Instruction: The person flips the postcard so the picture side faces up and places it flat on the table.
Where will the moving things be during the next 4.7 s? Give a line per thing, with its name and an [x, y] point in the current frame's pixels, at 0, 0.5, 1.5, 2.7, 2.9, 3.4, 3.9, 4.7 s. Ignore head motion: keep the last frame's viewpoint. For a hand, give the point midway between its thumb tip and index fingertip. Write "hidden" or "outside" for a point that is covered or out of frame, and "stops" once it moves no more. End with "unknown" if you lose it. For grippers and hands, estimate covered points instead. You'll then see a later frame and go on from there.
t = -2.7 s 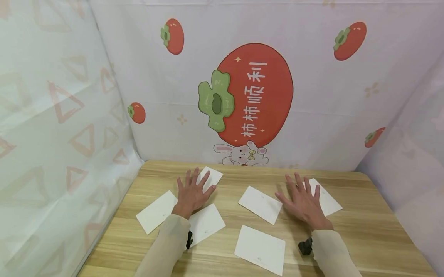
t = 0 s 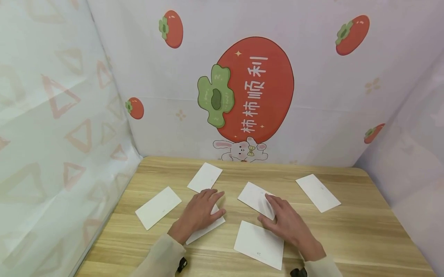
blue postcard with white back: [259, 245] [259, 245] [259, 245] [259, 244] [258, 244] [258, 244] [261, 240] [266, 233]
left hand: [223, 203] [228, 211] [241, 234] [242, 241] [243, 242] [243, 242] [243, 239] [241, 235]
right hand: [263, 207] [262, 215] [262, 237] [264, 250] [264, 251] [263, 254] [266, 247] [274, 236]

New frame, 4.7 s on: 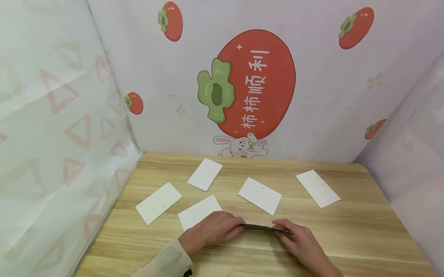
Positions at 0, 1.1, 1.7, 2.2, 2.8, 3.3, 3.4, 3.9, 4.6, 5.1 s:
blue postcard with white back: [266, 229] [263, 230] [260, 231] [260, 233] [257, 236] stops
left hand: [241, 231] [246, 224] [244, 225] [246, 229] [248, 241] [247, 245] [247, 246] [247, 251] [252, 251] [251, 254]
right hand: [274, 231] [273, 227] [274, 222] [270, 218] [264, 218] [259, 217] [258, 217] [254, 221] [252, 225] [256, 233]

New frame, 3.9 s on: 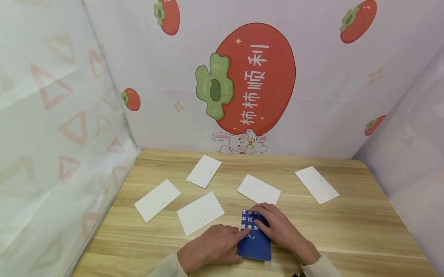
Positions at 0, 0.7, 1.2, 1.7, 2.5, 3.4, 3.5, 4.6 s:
left hand: [247, 248] [251, 248] [251, 252] [248, 229] [246, 202] [247, 192] stops
right hand: [253, 218] [251, 223] [255, 230] [264, 214] [265, 201] [264, 195] stops

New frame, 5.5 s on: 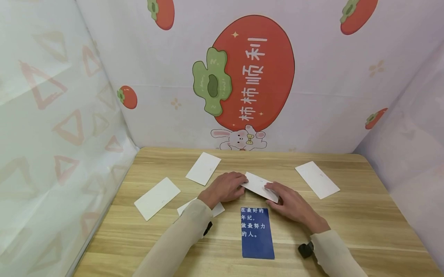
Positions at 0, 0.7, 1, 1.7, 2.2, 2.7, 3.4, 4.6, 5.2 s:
right hand: [267, 195] [271, 194] [273, 193] [275, 188] [276, 187] [276, 187] [276, 185] [274, 183] [270, 185]

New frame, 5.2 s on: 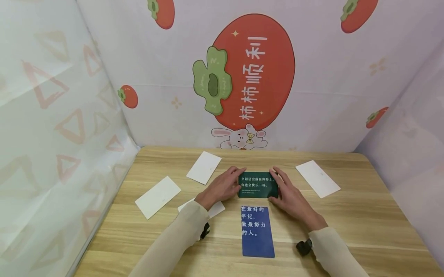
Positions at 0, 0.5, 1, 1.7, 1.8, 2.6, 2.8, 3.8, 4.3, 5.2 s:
left hand: [244, 178] [245, 180] [247, 189] [247, 190] [247, 191] [246, 191] [244, 191] [229, 199] [221, 203] [206, 211]
right hand: [270, 184] [268, 187] [265, 189] [265, 193] [265, 193] [266, 194] [265, 192] [250, 194] [240, 196] [222, 200]

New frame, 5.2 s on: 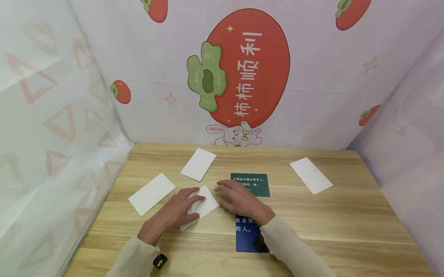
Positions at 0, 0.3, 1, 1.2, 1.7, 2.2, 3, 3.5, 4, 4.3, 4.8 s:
left hand: [200, 208] [196, 211] [194, 217] [194, 218] [193, 218] [192, 218] [189, 220] [188, 218] [186, 213] [186, 211] [187, 209]
right hand: [217, 198] [210, 201] [200, 207] [198, 208] [200, 208] [202, 209] [208, 207] [209, 206] stops

